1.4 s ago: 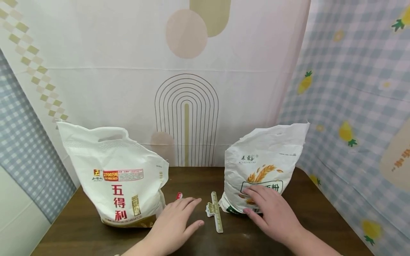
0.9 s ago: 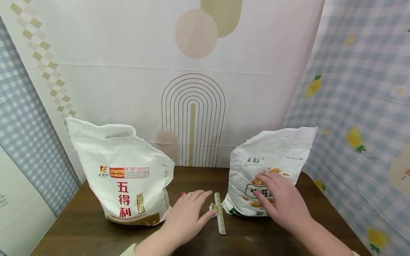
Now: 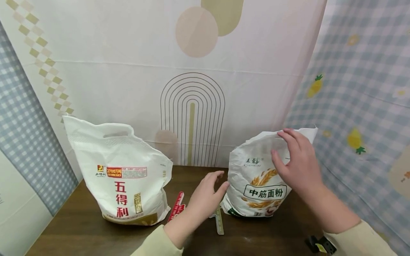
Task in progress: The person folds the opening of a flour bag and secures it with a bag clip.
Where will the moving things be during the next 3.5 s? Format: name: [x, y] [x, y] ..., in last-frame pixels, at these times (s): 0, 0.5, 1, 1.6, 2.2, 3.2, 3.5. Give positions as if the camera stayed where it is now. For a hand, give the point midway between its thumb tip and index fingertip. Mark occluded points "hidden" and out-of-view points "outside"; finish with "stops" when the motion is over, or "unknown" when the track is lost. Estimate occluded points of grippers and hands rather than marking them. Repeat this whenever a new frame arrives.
left hand: [228, 176] [235, 166] [236, 167] [236, 167] [234, 167] [242, 165] [242, 165]
right hand: [277, 142] [277, 132] [278, 136] [284, 134] [289, 137] [292, 138] [275, 132]

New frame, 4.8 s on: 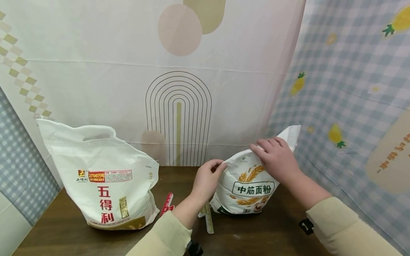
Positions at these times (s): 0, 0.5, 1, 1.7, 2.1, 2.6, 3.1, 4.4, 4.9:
left hand: [228, 164] [228, 165] [227, 165] [226, 165] [223, 165] [215, 170] [206, 198] [200, 208] [200, 203]

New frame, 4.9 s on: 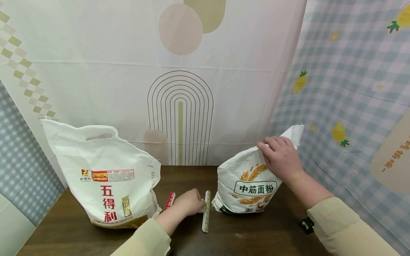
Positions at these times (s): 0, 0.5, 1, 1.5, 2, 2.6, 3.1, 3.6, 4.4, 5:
gold and white bag clip: [206, 211] [204, 211] [203, 209] [204, 207] [202, 194] [203, 181] [206, 176] [212, 174] [221, 169] [225, 168]
left hand: [202, 202] [205, 204] [204, 204] [205, 200] [201, 187] [200, 179] [202, 174] [209, 172] [217, 170] [221, 169]

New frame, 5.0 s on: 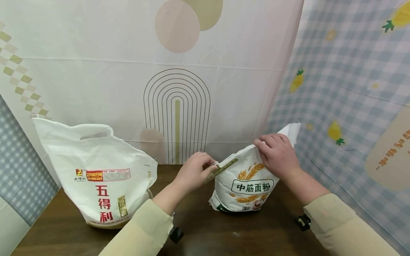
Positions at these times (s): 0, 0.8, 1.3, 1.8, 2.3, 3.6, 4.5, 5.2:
gold and white bag clip: [222, 167] [228, 164] [231, 162] [232, 161] [233, 160] [235, 159] [235, 157] [236, 156]
left hand: [218, 168] [223, 165] [225, 163] [226, 162] [228, 161] [231, 158] stops

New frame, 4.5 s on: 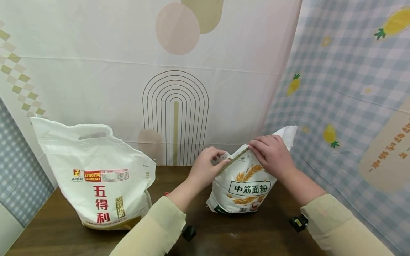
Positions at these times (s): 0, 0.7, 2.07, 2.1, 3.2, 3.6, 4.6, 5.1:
left hand: [229, 158] [230, 159] [220, 166] [220, 166] [187, 210] [177, 214] [134, 178] [121, 163]
right hand: [250, 146] [252, 145] [254, 148] [254, 149] [225, 210] [218, 213] [191, 194] [177, 186]

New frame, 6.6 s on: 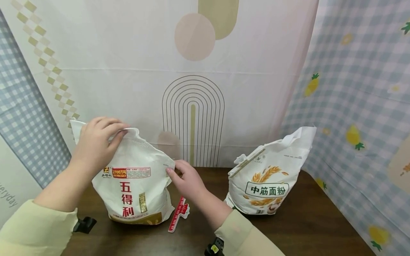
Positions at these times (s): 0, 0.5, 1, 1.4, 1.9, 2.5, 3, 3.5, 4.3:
left hand: [129, 130] [126, 131] [126, 132] [134, 129] [134, 141] [131, 149] [129, 147] [127, 149] [125, 150]
right hand: [168, 168] [168, 171] [167, 168] [166, 167] [167, 166] [165, 161] [160, 168] [161, 171] [163, 171]

